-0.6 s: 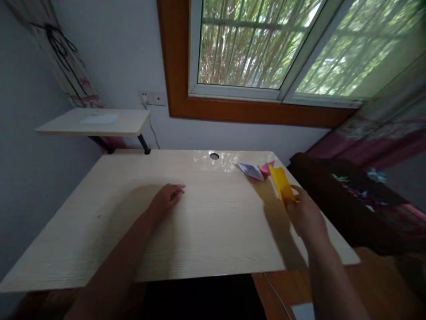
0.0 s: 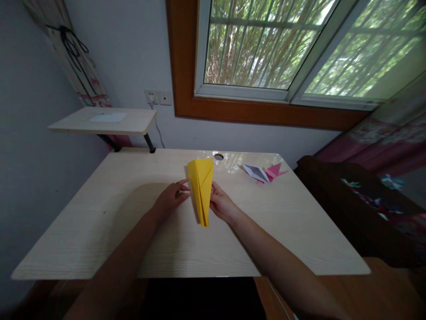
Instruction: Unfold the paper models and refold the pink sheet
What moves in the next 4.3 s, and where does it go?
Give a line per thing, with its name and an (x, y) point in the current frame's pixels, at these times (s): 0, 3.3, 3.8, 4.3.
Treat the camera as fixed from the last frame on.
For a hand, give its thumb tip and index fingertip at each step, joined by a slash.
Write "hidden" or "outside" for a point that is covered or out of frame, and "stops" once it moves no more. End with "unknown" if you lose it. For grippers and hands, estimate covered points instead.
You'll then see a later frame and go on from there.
right hand: (204, 194)/(205, 183) (205, 203)/(208, 206) (205, 203)/(208, 205) (209, 200)/(213, 202)

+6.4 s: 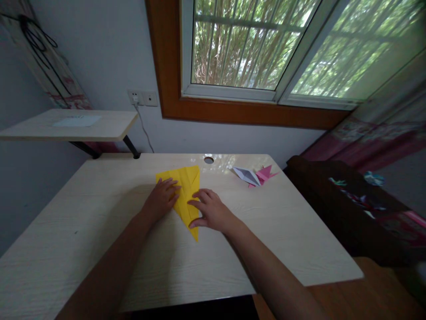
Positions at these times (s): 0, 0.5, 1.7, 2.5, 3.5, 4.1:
yellow paper (airplane / sheet): (185, 192) (185, 193) (192, 196) (196, 191) (195, 192) (194, 180)
left hand: (178, 195)/(181, 188) (181, 200)/(184, 191) (178, 202)/(180, 205) (176, 198)/(178, 199) (175, 207)/(180, 206) (169, 187)/(171, 184)
right hand: (191, 230)/(188, 203) (190, 223)/(190, 196) (197, 212)/(191, 211) (205, 212)/(205, 216) (200, 214)/(200, 213) (218, 192)/(216, 190)

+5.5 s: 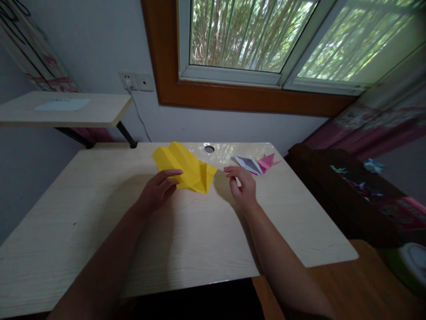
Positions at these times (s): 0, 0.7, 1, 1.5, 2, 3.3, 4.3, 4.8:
yellow paper (airplane / sheet): (184, 168) (174, 180) (174, 180) (176, 183) (177, 183) (173, 184) (171, 189) (170, 189)
left hand: (176, 186)/(179, 185) (186, 203)/(192, 204) (185, 207)/(190, 209) (195, 216)/(202, 211) (197, 211)/(208, 205) (195, 208)/(193, 184) (183, 189)/(179, 174) (149, 183)/(143, 170)
right hand: (231, 179)/(226, 179) (210, 191)/(202, 189) (207, 192)/(205, 182) (211, 186)/(207, 176) (217, 180)/(216, 171) (199, 195)/(199, 179) (198, 213)/(204, 188) unknown

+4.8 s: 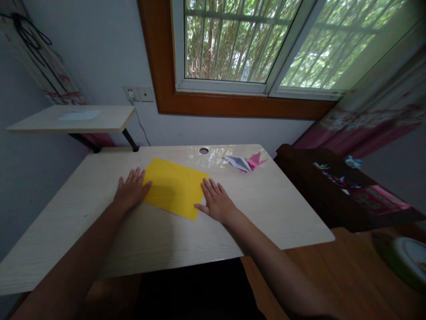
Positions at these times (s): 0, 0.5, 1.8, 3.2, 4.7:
yellow paper (airplane / sheet): (169, 188) (169, 187) (188, 173) (175, 189) (168, 192)
left hand: (150, 182)/(144, 171) (130, 169)/(130, 165) (140, 166)/(156, 168) (178, 184)/(180, 177) (183, 187)/(181, 175)

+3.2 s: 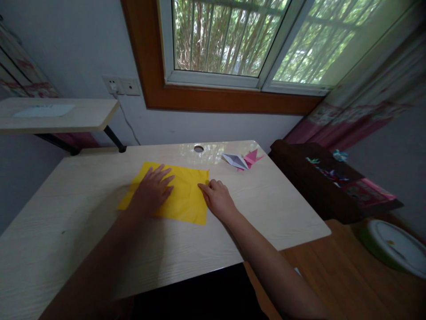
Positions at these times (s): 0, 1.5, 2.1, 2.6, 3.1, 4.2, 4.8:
yellow paper (airplane / sheet): (169, 193) (162, 196) (161, 197) (159, 195) (160, 193) (158, 194) (119, 200)
left hand: (172, 187)/(174, 179) (178, 189)/(175, 176) (176, 188)/(171, 174) (170, 183)/(164, 171) (155, 179)/(147, 170) (157, 187)/(162, 179) (147, 190)/(145, 180)
right hand: (204, 192)/(199, 185) (200, 195)/(200, 181) (200, 195)/(200, 181) (187, 192)/(182, 180) (177, 188)/(183, 172) (207, 182)/(201, 173) (208, 183)/(200, 178)

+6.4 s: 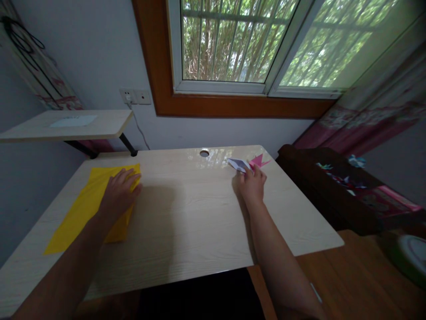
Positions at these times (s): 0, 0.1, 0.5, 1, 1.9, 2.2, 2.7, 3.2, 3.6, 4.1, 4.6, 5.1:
white folded paper boat: (238, 165) (239, 165) (238, 164) (211, 169) (198, 181) (198, 181) (196, 185) (195, 190) (195, 187) (201, 183) (200, 188) (201, 187)
left hand: (140, 184)/(140, 175) (150, 181)/(152, 174) (186, 184)/(189, 181) (189, 186)/(188, 176) (194, 193)/(193, 175) (194, 193)/(193, 176) (191, 194)/(191, 184) (194, 197)/(196, 185) (196, 195)/(194, 181) (189, 191)/(188, 174) (196, 195)/(196, 184) (196, 191)/(194, 181)
right hand: (244, 174)/(244, 167) (243, 174)/(243, 168) (241, 176)/(242, 169) (222, 177)/(217, 175) (209, 187)/(206, 193) (209, 188)/(207, 193) (204, 196)/(205, 201) (196, 211)/(197, 197) (201, 199)/(198, 195) (208, 184)/(203, 191) (207, 186)/(203, 191) (208, 185)/(202, 187)

